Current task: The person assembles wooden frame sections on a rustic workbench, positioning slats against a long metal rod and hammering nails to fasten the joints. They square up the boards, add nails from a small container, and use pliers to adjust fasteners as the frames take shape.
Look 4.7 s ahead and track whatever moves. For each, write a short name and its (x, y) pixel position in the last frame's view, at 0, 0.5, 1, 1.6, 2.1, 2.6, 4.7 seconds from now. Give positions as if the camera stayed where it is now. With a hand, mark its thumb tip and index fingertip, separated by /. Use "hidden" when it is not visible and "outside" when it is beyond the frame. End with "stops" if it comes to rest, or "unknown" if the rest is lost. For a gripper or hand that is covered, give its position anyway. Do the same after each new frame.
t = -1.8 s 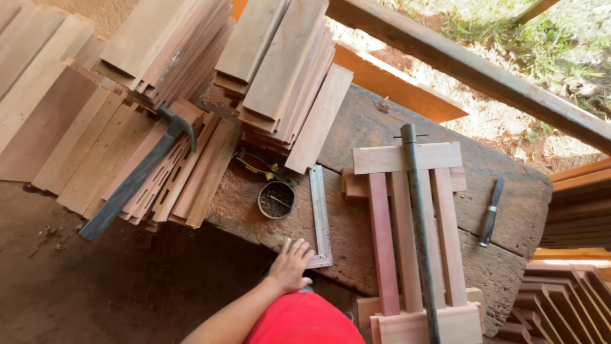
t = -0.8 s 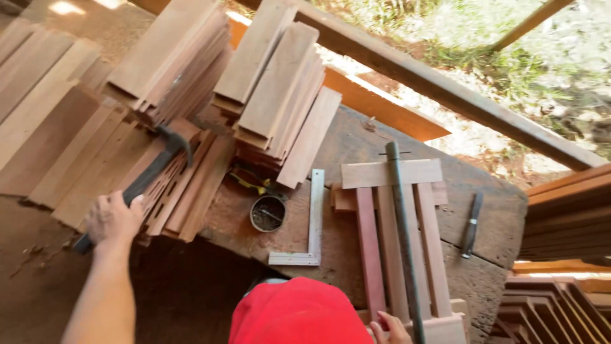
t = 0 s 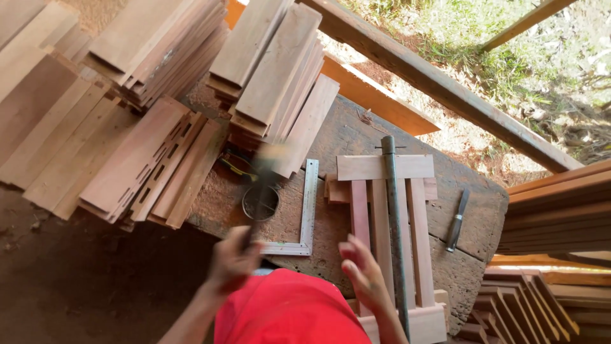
claw hammer: (258, 205) (424, 265) (371, 224) (370, 216) (402, 148) (395, 79) outside
left hand: (260, 244)/(258, 235) (342, 178)/(342, 184) (352, 174)/(342, 169) (351, 179)/(344, 171) (380, 243)/(375, 237) (381, 241)/(377, 218) (370, 183)/(352, 162)
right hand: (344, 262)/(349, 237) (412, 261)/(414, 267) (363, 225)/(371, 222) (361, 212)/(369, 212) (390, 146)/(396, 139) (387, 75)/(386, 55) outside

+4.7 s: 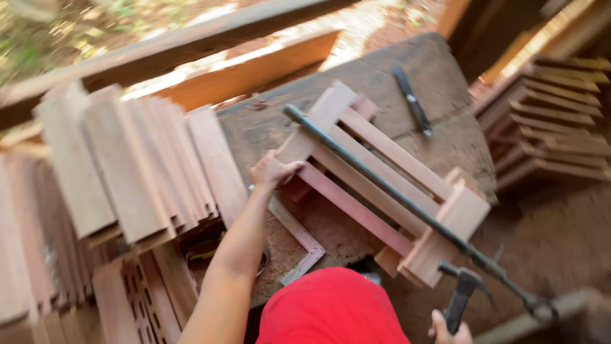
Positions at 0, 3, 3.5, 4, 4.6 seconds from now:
claw hammer: (456, 308) hidden (276, 122) (226, 66) (241, 57)
slatted wooden frame: (372, 186) (344, 190) (341, 183) (344, 182) (352, 182)
left hand: (304, 163)/(278, 157) (255, 177)/(259, 172) (280, 180)/(271, 183) (278, 179)/(274, 182) (280, 179)/(276, 177)

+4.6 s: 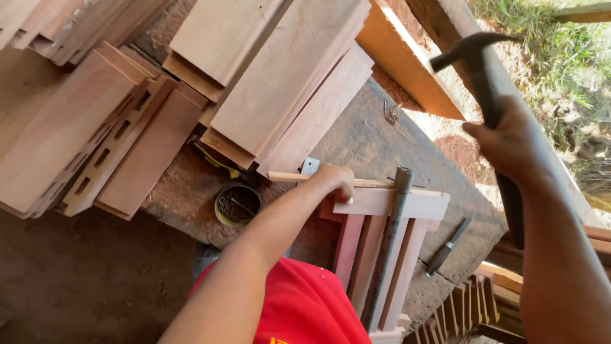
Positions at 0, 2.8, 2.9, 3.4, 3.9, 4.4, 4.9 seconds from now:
claw hammer: (496, 124) outside outside outside outside outside outside
slatted wooden frame: (380, 268) (393, 271) (393, 271) (397, 273) (404, 264) (417, 274) (419, 274)
long metal bar clamp: (382, 277) (382, 277) (382, 277) (379, 288) (391, 279) (407, 293) (414, 291)
thin wooden strip: (329, 181) (155, 171) stops
short wooden support board: hidden (389, 333) (389, 333) (381, 324) (380, 313) (392, 315) (391, 322)
left hand: (350, 205)/(342, 189) (252, 231)/(240, 199) (287, 242)/(286, 232) (325, 301)/(339, 285) (318, 297)/(343, 283) (327, 299)/(353, 286) (329, 304)/(341, 287)
right hand: (463, 131)/(484, 118) outside/(313, 343) outside outside (341, 333)/(338, 335) (348, 331)/(345, 333) outside

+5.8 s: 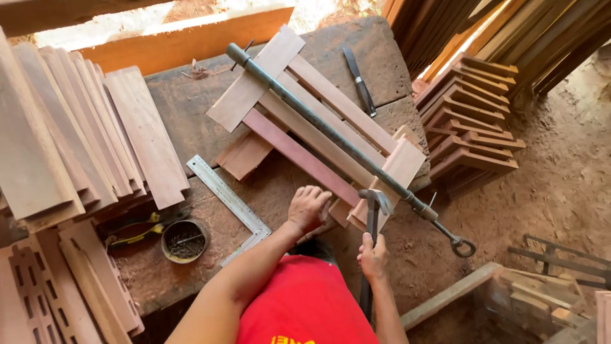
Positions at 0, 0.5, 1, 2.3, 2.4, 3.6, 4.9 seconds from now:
claw hammer: (369, 247) (380, 232) (382, 241) (426, 183) (424, 185) (431, 173) (312, 216)
left hand: (328, 200)/(330, 194) (339, 181)/(336, 155) (340, 182)/(337, 153) (354, 156)/(339, 145) (354, 155)/(340, 145) (353, 159)/(338, 146) (297, 211)/(293, 198)
right hand: (367, 234)/(364, 243) (375, 221)/(375, 229) (380, 220)/(377, 231) (416, 189)/(424, 183) (414, 189)/(419, 184) (422, 178)/(431, 176) (394, 249)/(398, 243)

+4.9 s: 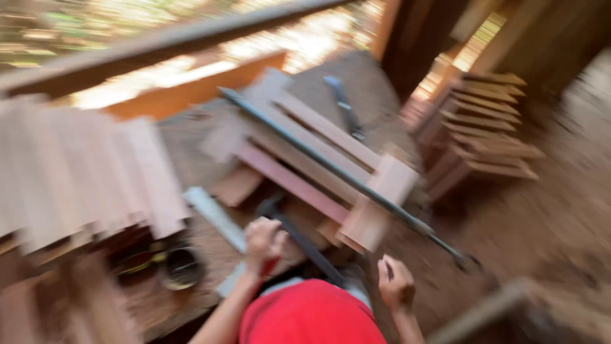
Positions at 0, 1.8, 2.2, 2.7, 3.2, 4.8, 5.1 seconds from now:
claw hammer: (298, 239) (308, 235) (308, 235) (308, 235) (308, 235) (289, 235) (270, 237)
thin wooden strip: (126, 301) (126, 301) (126, 301) (126, 301) (126, 301) outside (81, 332)
left hand: (285, 236)/(279, 224) (389, 201)/(381, 187) (384, 205)/(373, 190) (392, 202)/(381, 186) (386, 205)/(377, 188) (115, 336)/outside outside/(95, 343)

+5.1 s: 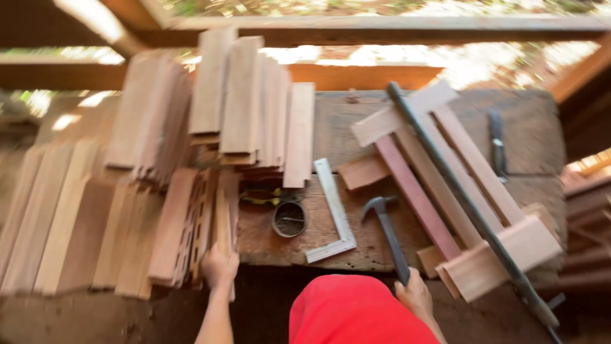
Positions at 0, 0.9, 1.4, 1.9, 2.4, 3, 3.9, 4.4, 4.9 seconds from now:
claw hammer: (391, 239) hidden hidden (470, 157) (386, 55) (397, 66) (400, 80) (457, 80) (498, 213)
slatted wooden frame: (451, 186) (451, 186) (451, 186) (451, 186) (437, 173) (438, 178) stops
thin wooden strip: (222, 229) (354, 171) (338, 121) (334, 119) (328, 116) (328, 121) (332, 122) (332, 119) (355, 73)
left hand: (230, 253)/(221, 243) (348, 174)/(344, 169) (353, 131)/(347, 125) (357, 132)/(354, 139) (371, 135)/(358, 140) (370, 139)/(360, 141) (374, 145)/(359, 148) (366, 136)/(352, 137) (372, 84)/(364, 79)

